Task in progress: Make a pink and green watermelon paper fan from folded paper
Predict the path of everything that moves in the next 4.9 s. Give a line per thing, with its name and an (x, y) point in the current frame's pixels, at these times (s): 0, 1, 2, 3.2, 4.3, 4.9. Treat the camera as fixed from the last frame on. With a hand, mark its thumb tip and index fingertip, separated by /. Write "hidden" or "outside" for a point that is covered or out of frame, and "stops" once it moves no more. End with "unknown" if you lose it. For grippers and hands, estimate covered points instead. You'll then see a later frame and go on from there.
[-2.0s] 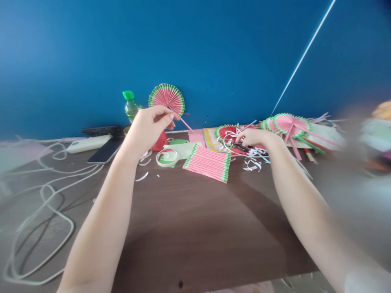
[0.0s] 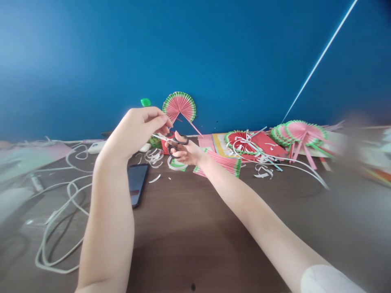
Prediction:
black-handled scissors: (171, 142) (171, 142) (175, 152) (180, 149) (171, 145) (172, 146)
piece of thin red thread: (169, 127) (170, 125) (158, 116) hidden hidden hidden
left hand: (166, 121)/(169, 128) (167, 120)/(171, 128) (151, 106)/(159, 110) (165, 107)/(168, 111) (168, 107)/(171, 113) (167, 107)/(172, 113)
right hand: (175, 135)/(168, 144) (171, 135)/(167, 148) (173, 148)/(174, 159) (180, 158)/(182, 150) (163, 151)/(171, 148) (168, 150)/(172, 147)

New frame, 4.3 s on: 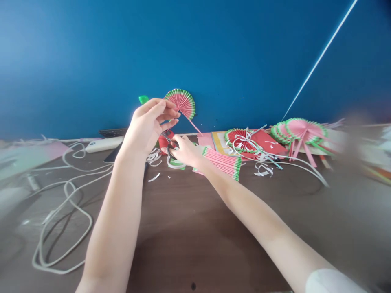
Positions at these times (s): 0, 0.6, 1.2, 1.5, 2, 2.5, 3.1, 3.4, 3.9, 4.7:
black-handled scissors: (170, 143) (172, 144) (172, 145) (172, 145) (180, 147) (240, 146) (251, 149) stops
piece of thin red thread: hidden hidden hidden hidden hidden (185, 153) (194, 155) hidden hidden hidden
left hand: (167, 103)/(171, 109) (166, 104)/(172, 109) (168, 103)/(174, 109) (167, 103)/(173, 109) (168, 104)/(175, 111) (189, 130)/(190, 133) (198, 150)/(197, 157) (206, 175)/(207, 181) (209, 171)/(210, 177) (209, 168)/(212, 174)
right hand: (163, 149)/(170, 146) (167, 148)/(171, 145) (167, 148)/(170, 144) (168, 148)/(170, 143) (180, 153)/(182, 145) (248, 152)/(241, 143) (220, 159)/(220, 158) (222, 155)/(221, 156) (220, 157)/(217, 161) (218, 165)/(217, 166)

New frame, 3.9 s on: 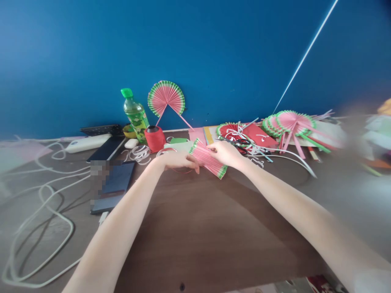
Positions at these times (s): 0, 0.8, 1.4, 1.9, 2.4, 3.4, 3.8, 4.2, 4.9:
pink and green pleated paper: (208, 159) (208, 160) (203, 145) (202, 145) (203, 146) (206, 145) (194, 134) (192, 139) (191, 141)
piece of thin red thread: hidden hidden hidden hidden (202, 144) (210, 140) (192, 148) stops
left hand: (199, 168)/(200, 174) (199, 165)/(202, 171) (201, 150)/(204, 155) (202, 145)/(198, 154) (202, 144)/(198, 151) (204, 142)/(195, 153) (198, 134)/(197, 142) (195, 139)/(193, 146) (190, 143)/(187, 145)
right hand: (211, 153)/(208, 157) (209, 161)/(208, 162) (203, 149)/(198, 145) (201, 149)/(195, 146) (202, 145)/(200, 151) (213, 136)/(214, 141) (194, 154)/(195, 162) (197, 154)/(198, 163) (196, 153)/(198, 157)

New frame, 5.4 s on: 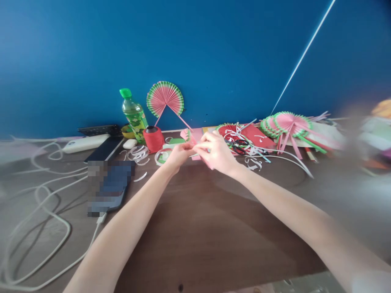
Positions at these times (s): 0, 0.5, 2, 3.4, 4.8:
pink and green pleated paper: (196, 146) (200, 148) (194, 174) (203, 161) (206, 139)
piece of thin red thread: (194, 148) (204, 141) hidden hidden hidden
left hand: (198, 152)/(195, 153) (202, 149)/(197, 154) (192, 164)/(190, 157) (202, 155)/(204, 159) unknown
right hand: (195, 147)/(195, 154) (208, 136)/(206, 141) (193, 166)/(195, 167) (206, 150)/(206, 151) (201, 148)/(198, 151)

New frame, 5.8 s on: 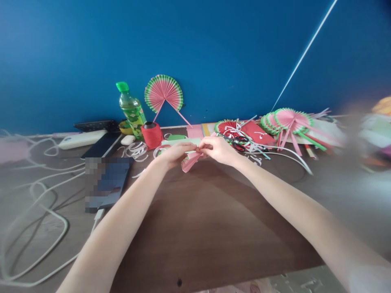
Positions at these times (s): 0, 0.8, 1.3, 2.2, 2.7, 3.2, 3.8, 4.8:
pink and green pleated paper: (194, 158) (196, 156) (207, 147) (205, 141) (203, 157) (201, 162) (201, 160) (205, 157)
piece of thin red thread: hidden hidden hidden (209, 142) (205, 148) (202, 153) (202, 152) (205, 149)
left hand: (198, 148)/(199, 152) (200, 148)/(201, 152) (202, 151)/(204, 157) (207, 145)/(207, 149) (203, 153)/(200, 157) (203, 154)/(196, 159) (206, 151)/(198, 157) (202, 150)/(204, 150)
right hand: (200, 151)/(200, 153) (204, 152)/(205, 155) (208, 145)/(207, 149) (210, 138)/(213, 139) (206, 148)/(207, 148) (203, 155)/(204, 156) (203, 155)/(203, 156) (207, 149)/(207, 154)

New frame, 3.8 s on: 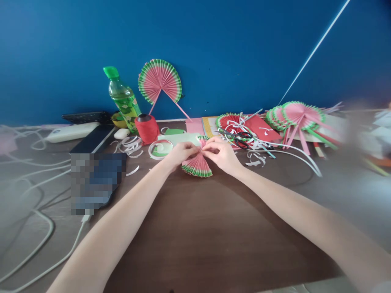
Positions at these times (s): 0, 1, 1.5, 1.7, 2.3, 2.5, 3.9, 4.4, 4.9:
pink and green pleated paper: (199, 158) (203, 155) (205, 152) (205, 153) (203, 153) (203, 154) (201, 163) stops
left hand: (205, 148)/(196, 154) (201, 147)/(203, 148) (206, 147)/(203, 147) (209, 150)/(206, 149) (207, 146)/(205, 151) (206, 147)/(205, 152) (207, 153)/(205, 157) (207, 156)/(205, 158) (206, 158)/(206, 156)
right hand: (201, 152)/(202, 154) (207, 147)/(206, 151) (206, 145)/(206, 147) (207, 146)/(206, 147) (206, 145)/(209, 148) (205, 146)/(208, 148) (202, 151)/(203, 155) (202, 152)/(203, 154) (201, 153)/(203, 151)

